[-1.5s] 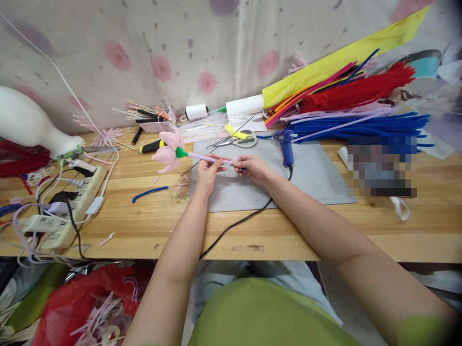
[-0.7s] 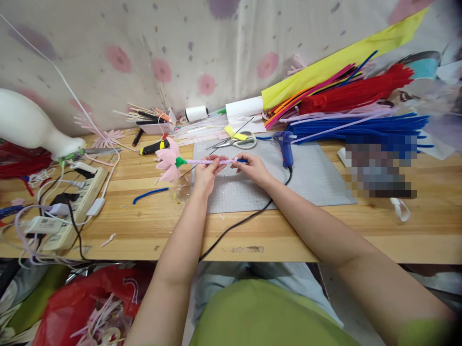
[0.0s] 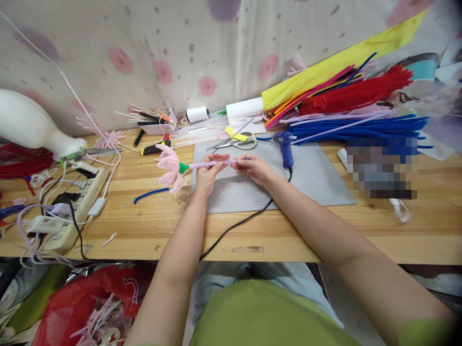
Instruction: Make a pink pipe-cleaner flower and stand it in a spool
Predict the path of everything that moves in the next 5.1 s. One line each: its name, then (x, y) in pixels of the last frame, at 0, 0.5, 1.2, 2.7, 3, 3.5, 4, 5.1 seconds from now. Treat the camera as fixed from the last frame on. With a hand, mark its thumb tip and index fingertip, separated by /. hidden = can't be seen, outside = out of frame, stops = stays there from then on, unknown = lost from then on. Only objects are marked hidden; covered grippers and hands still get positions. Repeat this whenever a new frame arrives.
pink pipe-cleaner flower with lilac stem: (184, 168) (186, 167) (186, 163) (191, 163) (191, 167) (191, 161) (187, 161) hidden
left hand: (224, 161)/(220, 157) (224, 160)/(220, 161) (230, 166)/(223, 165) (226, 163)/(224, 161) (210, 156)/(214, 158) (212, 156)/(214, 158) (206, 155)/(209, 159) unknown
right hand: (236, 161)/(239, 161) (232, 167)/(233, 165) (237, 166)/(242, 167) (239, 164)/(241, 163) (240, 158)/(242, 159) (240, 162)/(244, 162) (239, 159)/(235, 164) (233, 174)/(227, 164)

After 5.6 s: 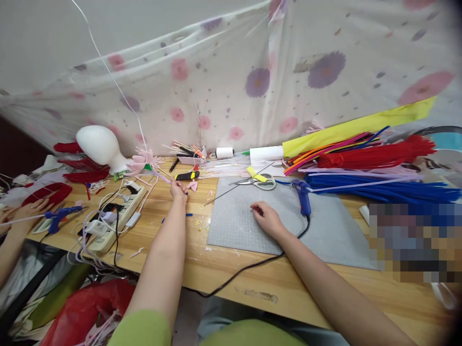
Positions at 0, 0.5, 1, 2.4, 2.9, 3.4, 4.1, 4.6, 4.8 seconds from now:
pink pipe-cleaner flower with lilac stem: (148, 165) (146, 164) (155, 165) (224, 162) (231, 187) (235, 188) (232, 196) stops
left hand: (172, 176)/(179, 184) (169, 173)/(177, 182) (176, 175)/(186, 184) (215, 182)/(212, 193) (212, 192)/(213, 195) (220, 194)/(224, 194) (224, 200)/(231, 196) (224, 192)/(229, 189) (225, 191)/(231, 188)
right hand: (255, 211)/(251, 209) (255, 209)/(252, 208) (254, 207)/(252, 209) (235, 193)/(238, 183) unknown

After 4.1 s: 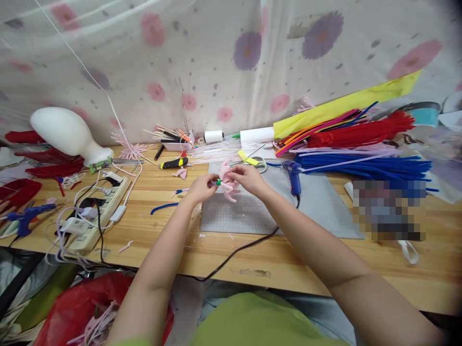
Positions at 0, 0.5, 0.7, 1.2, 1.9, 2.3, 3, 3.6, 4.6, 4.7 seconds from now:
left hand: (215, 187)/(221, 182) (215, 178)/(220, 175) (215, 177)/(221, 174) (216, 178)/(221, 176) (213, 176)/(218, 174) (214, 178)/(218, 176) (218, 179)/(216, 178) (216, 176)/(221, 176) unknown
right hand: (228, 174)/(228, 176) (228, 171)/(230, 177) (230, 176)/(229, 178) (230, 174)/(231, 177) (234, 168)/(232, 171) (224, 182)/(223, 182) (238, 168)/(236, 165) (234, 166)/(234, 168) (232, 187)/(225, 182) (231, 185)/(225, 185)

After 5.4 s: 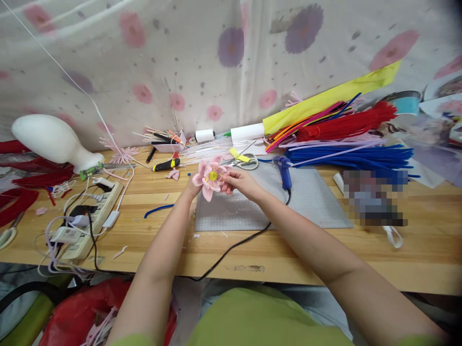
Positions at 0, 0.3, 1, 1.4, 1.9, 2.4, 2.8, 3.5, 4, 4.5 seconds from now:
pink pipe-cleaner flower with lilac stem: (209, 178) (213, 180) (212, 182) (212, 180) (212, 173) (223, 157) (230, 173) (250, 186) (256, 180) (258, 176)
right hand: (220, 177)/(222, 183) (219, 176)/(220, 183) (220, 171)/(223, 176) (221, 165)/(223, 173) (223, 182)/(217, 169) (236, 164)/(234, 167) (244, 177)/(246, 181) (259, 184)/(258, 187) (266, 183)/(264, 187) (266, 179)/(265, 185)

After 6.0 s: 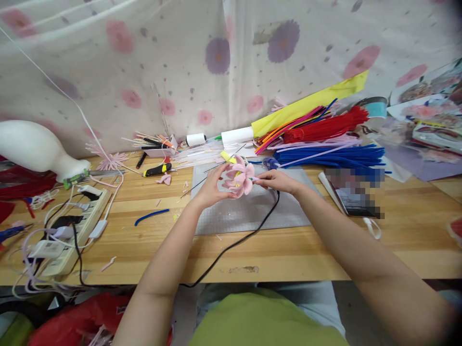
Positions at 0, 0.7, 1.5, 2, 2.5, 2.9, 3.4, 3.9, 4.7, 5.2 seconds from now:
pink pipe-cleaner flower with lilac stem: (242, 179) (240, 177) (240, 180) (239, 178) (237, 181) (238, 182) (241, 180) (240, 177) (239, 172) (223, 168)
left hand: (236, 197)/(232, 164) (228, 180)/(220, 166) (238, 183)/(239, 186) (232, 184)/(231, 179) (234, 182)/(231, 187) (231, 178)/(230, 184) (238, 185)/(234, 187) (232, 182)/(225, 176) (225, 177)/(219, 174) (232, 175)/(230, 175)
right hand: (255, 183)/(253, 187) (253, 181)/(251, 186) (251, 180)/(252, 182) (250, 179)/(252, 182) (249, 181)/(250, 183) (249, 181)/(250, 184) (252, 180)/(253, 183) (251, 177)/(252, 179) (248, 178)/(251, 180) (230, 174)/(234, 179)

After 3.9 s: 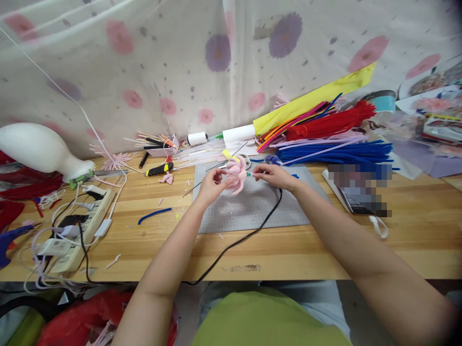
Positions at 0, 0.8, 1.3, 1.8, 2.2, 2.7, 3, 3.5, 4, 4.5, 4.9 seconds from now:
pink pipe-cleaner flower with lilac stem: (241, 175) (241, 171) (224, 166) (213, 168) (213, 167) (205, 167) (202, 168) (197, 172) (201, 173) (200, 171) (217, 155)
left hand: (233, 181)/(227, 174) (226, 176)/(220, 173) (233, 173)/(232, 174) (224, 170)/(222, 173) (221, 171)/(220, 171) (214, 169)/(214, 171) (209, 168)/(212, 169) (203, 169)/(206, 172) (203, 170)/(207, 169) (204, 168)/(205, 169) (238, 168)/(238, 170)
right hand: (253, 176)/(254, 178) (250, 176)/(252, 178) (231, 172)/(235, 177) (229, 180)/(233, 183) (229, 179)/(230, 186) (228, 182)/(230, 190) (228, 179)/(228, 181) (227, 185)/(228, 188) (233, 189)/(234, 194) (232, 188)/(232, 192) (246, 185)/(243, 188)

